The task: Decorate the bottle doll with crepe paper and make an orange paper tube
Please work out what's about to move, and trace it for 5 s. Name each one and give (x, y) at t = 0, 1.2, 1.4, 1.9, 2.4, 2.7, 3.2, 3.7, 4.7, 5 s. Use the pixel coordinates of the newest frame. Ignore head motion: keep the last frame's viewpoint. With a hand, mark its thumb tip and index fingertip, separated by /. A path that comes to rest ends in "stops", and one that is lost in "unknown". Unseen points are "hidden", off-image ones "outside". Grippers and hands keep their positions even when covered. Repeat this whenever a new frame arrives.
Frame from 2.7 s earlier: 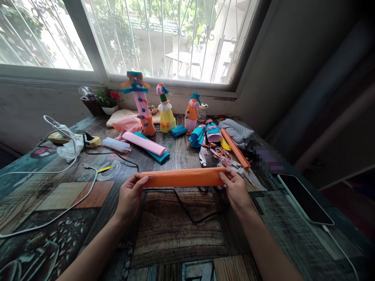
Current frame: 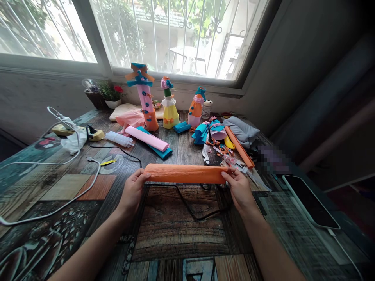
left hand: (150, 174)/(144, 181) (148, 174)/(143, 179) (147, 173)/(142, 179) (146, 173)/(141, 180) (148, 174)/(143, 181) (148, 174)/(145, 181) (146, 176)/(144, 180) (144, 175)/(145, 180) (148, 172)/(149, 176) (150, 173)/(152, 176)
right hand: (221, 172)/(225, 169) (222, 170)/(221, 170) (223, 170)/(222, 171) (223, 170)/(221, 171) (218, 172)/(218, 175) (218, 172)/(217, 175) (222, 169)/(220, 169) (223, 169)/(221, 169) (221, 170)/(220, 172) (219, 172)/(220, 174)

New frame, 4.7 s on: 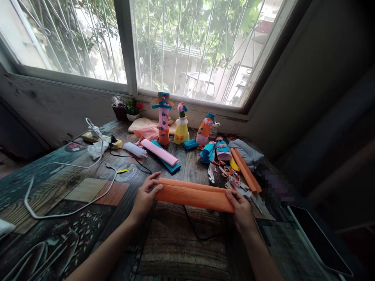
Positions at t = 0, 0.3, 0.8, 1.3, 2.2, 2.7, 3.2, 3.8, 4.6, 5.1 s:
white hot glue gun: (241, 189) (241, 189) (241, 189) (241, 189) (241, 189) (241, 189) (241, 189) (241, 189) (248, 184) (237, 193)
left hand: (162, 185)/(162, 189) (164, 186)/(165, 188) (162, 187)/(161, 190) (164, 189)/(164, 191) (164, 185)/(165, 186) (163, 185)/(163, 185) (165, 184)/(164, 184) (169, 187)/(168, 184) (170, 189)/(169, 183) (170, 190)/(172, 186)
right hand: (227, 192)/(226, 193) (226, 193)/(225, 195) (230, 191)/(228, 192) (231, 191)/(230, 191) (231, 191)/(230, 192) (226, 196)/(229, 188) (233, 190)/(229, 194) (242, 196)/(246, 210) (242, 190)/(245, 195) (229, 196)/(227, 196)

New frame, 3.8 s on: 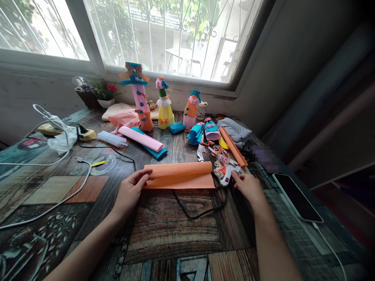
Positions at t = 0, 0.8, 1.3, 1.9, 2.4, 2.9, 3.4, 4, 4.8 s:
white hot glue gun: (229, 170) (235, 159) (220, 169) (195, 184) (186, 195) stops
left hand: (151, 175)/(151, 172) (152, 176)/(152, 170) (152, 177)/(156, 173) (150, 176)/(157, 174) (150, 177)/(158, 175) (152, 179)/(161, 176) stops
right hand: (230, 172)/(234, 185) (230, 167)/(233, 171) (216, 174)/(214, 174) (192, 199)/(186, 200) (181, 207)/(183, 213) (181, 208)/(182, 218) (181, 208)/(185, 219) stops

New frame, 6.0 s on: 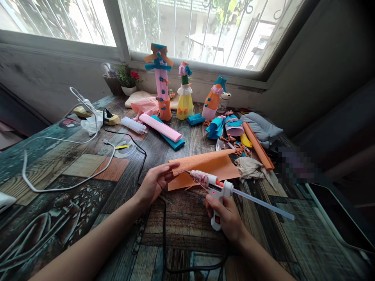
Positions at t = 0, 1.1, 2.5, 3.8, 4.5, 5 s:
white hot glue gun: (216, 188) (222, 184) (229, 179) (233, 177) (236, 175) (238, 174)
right hand: (206, 194)/(209, 212) (213, 189)/(213, 207) (220, 185)/(220, 203) (223, 180)/(224, 198) (226, 178)/(227, 196) (228, 177)/(229, 195)

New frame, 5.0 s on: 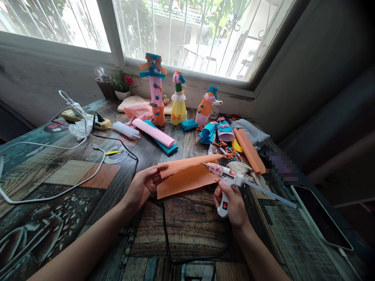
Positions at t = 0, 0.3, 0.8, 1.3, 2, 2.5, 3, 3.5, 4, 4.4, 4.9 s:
white hot glue gun: (228, 179) (229, 178) (232, 177) (234, 176) (238, 175) (239, 174) (241, 173) (242, 172) stops
right hand: (218, 182)/(219, 200) (219, 181)/(220, 198) (223, 180)/(223, 195) (226, 178)/(225, 193) (228, 178)/(229, 193) (230, 176)/(231, 191) (232, 174)/(233, 189) (233, 174)/(234, 188) (236, 174)/(236, 188) stops

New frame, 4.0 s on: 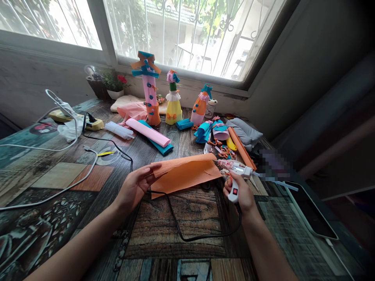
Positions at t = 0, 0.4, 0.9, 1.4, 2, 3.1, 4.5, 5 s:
orange crepe paper sheet: (185, 173) (185, 173) (184, 173) (184, 173) (184, 173) (183, 172) (208, 146) (200, 166)
white hot glue gun: (237, 169) (238, 170) (238, 169) (239, 170) (240, 170) (245, 172) (242, 177) (242, 177)
left hand: (151, 169)/(159, 166) (151, 169)/(159, 166) (151, 169)/(158, 166) (152, 168)/(159, 166) (151, 169)/(158, 166) (149, 166)/(157, 163) (172, 142)/(178, 142) (164, 165)/(169, 157)
right hand: (230, 172)/(230, 186) (230, 171)/(231, 185) (230, 170)/(231, 183) (231, 170)/(233, 182) (232, 170)/(233, 180) (235, 171)/(234, 176) (242, 152)/(243, 151) (243, 169)/(246, 165)

